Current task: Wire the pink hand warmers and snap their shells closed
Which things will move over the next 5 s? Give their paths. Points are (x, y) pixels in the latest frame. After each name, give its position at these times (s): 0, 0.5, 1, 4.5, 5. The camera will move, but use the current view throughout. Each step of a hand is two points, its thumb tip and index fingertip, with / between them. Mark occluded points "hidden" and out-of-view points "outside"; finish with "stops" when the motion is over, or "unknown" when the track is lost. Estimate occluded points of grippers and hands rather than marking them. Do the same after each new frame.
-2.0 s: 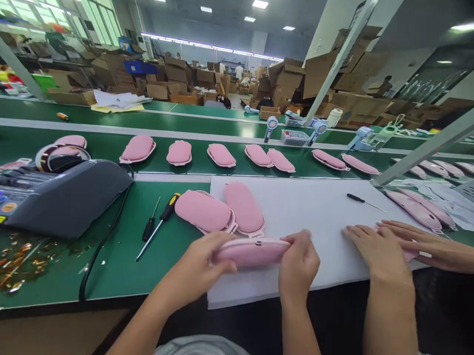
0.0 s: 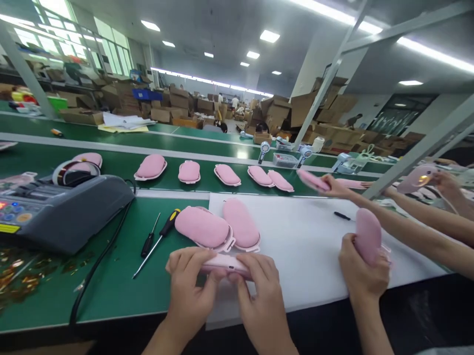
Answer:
pink hand warmer: (226, 265) (298, 226) stops
pink hand warmer: (227, 176) (232, 168) (231, 175) (230, 216) (230, 216)
pink hand warmer: (260, 176) (260, 176) (263, 172) (265, 216) (265, 216)
left hand: (217, 264)/(216, 258) (219, 150)/(216, 152) (243, 174)/(232, 170) unknown
right hand: (239, 272)/(234, 259) (222, 157)/(226, 156) (259, 173)/(263, 172) unknown

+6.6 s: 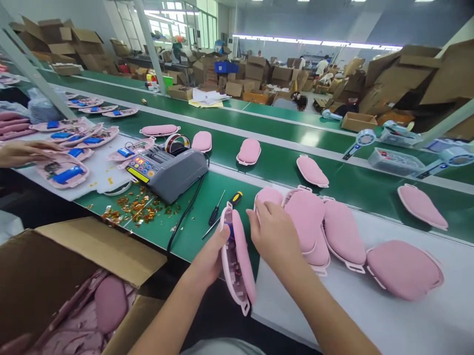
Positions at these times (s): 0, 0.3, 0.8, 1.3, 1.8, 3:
pink hand warmer: (238, 258) (239, 263) (227, 296) (226, 286) (243, 268) (245, 265)
left hand: (231, 221)/(240, 224) (230, 228)/(246, 230) (233, 232)/(257, 248) (222, 259)/(235, 223) (242, 223)/(261, 225) (229, 220)/(243, 219)
right hand: (251, 219)/(252, 210) (253, 270)/(255, 245) (248, 306)/(220, 277) (217, 271)/(221, 241) (247, 268)/(261, 225) (267, 267)/(274, 240)

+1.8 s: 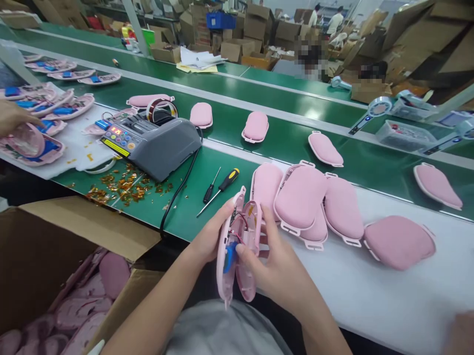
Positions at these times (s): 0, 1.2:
left hand: (237, 201)/(258, 202) (222, 198)/(239, 196)
right hand: (243, 246)/(259, 202) (264, 246)/(272, 217)

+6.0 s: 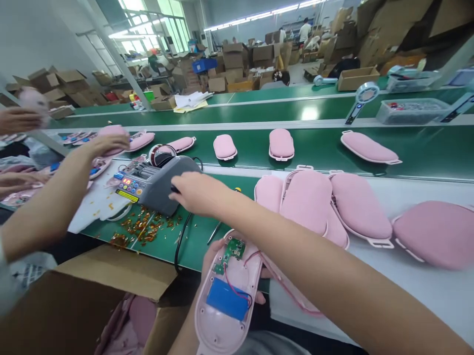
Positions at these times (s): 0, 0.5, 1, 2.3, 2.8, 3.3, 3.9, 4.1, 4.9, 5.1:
pink hand warmer: hidden hidden (255, 281) (251, 299) (253, 296) (247, 305) (251, 298) (250, 296) (253, 289) (252, 286)
right hand: (175, 198)/(177, 197) (211, 221)/(202, 218) (310, 288)/(301, 283) (287, 250)/(292, 242) (294, 261)/(299, 256) (253, 264)/(252, 274) (260, 264)/(265, 275) (265, 265)/(266, 276) (259, 237)/(255, 241) (260, 241)/(257, 246)

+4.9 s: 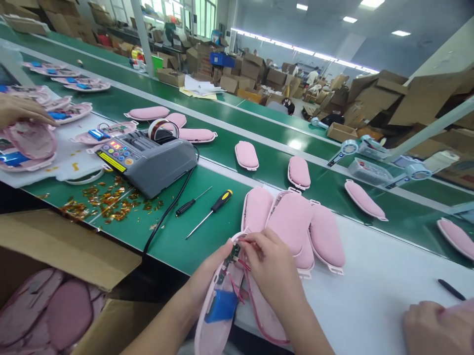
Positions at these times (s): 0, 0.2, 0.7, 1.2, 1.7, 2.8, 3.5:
pink hand warmer: (231, 294) (233, 290) (229, 300) (233, 303) (235, 303) (232, 297) (232, 280)
left hand: (231, 241)/(253, 252) (232, 237)/(254, 256) (234, 243)/(247, 265) (242, 252)/(251, 246) (245, 248)/(255, 237) (228, 269)/(222, 230) (226, 254)/(239, 246)
right hand: (248, 243)/(243, 247) (252, 248)/(246, 252) (243, 278)/(244, 293) (252, 269)/(251, 280) (254, 267)/(254, 276) (263, 312)/(259, 304) (245, 311)/(256, 277)

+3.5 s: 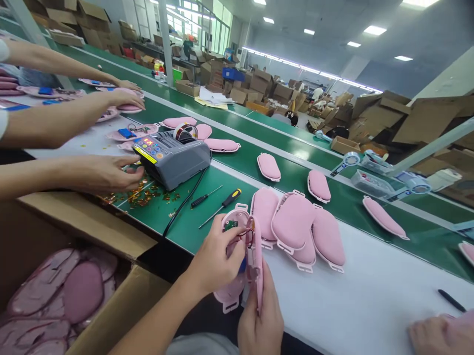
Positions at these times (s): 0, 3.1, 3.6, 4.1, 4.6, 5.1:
pink hand warmer: (243, 260) (292, 311) (326, 318) (285, 316) (283, 261) (270, 250)
left hand: (239, 236)/(250, 232) (267, 272)/(281, 277) unknown

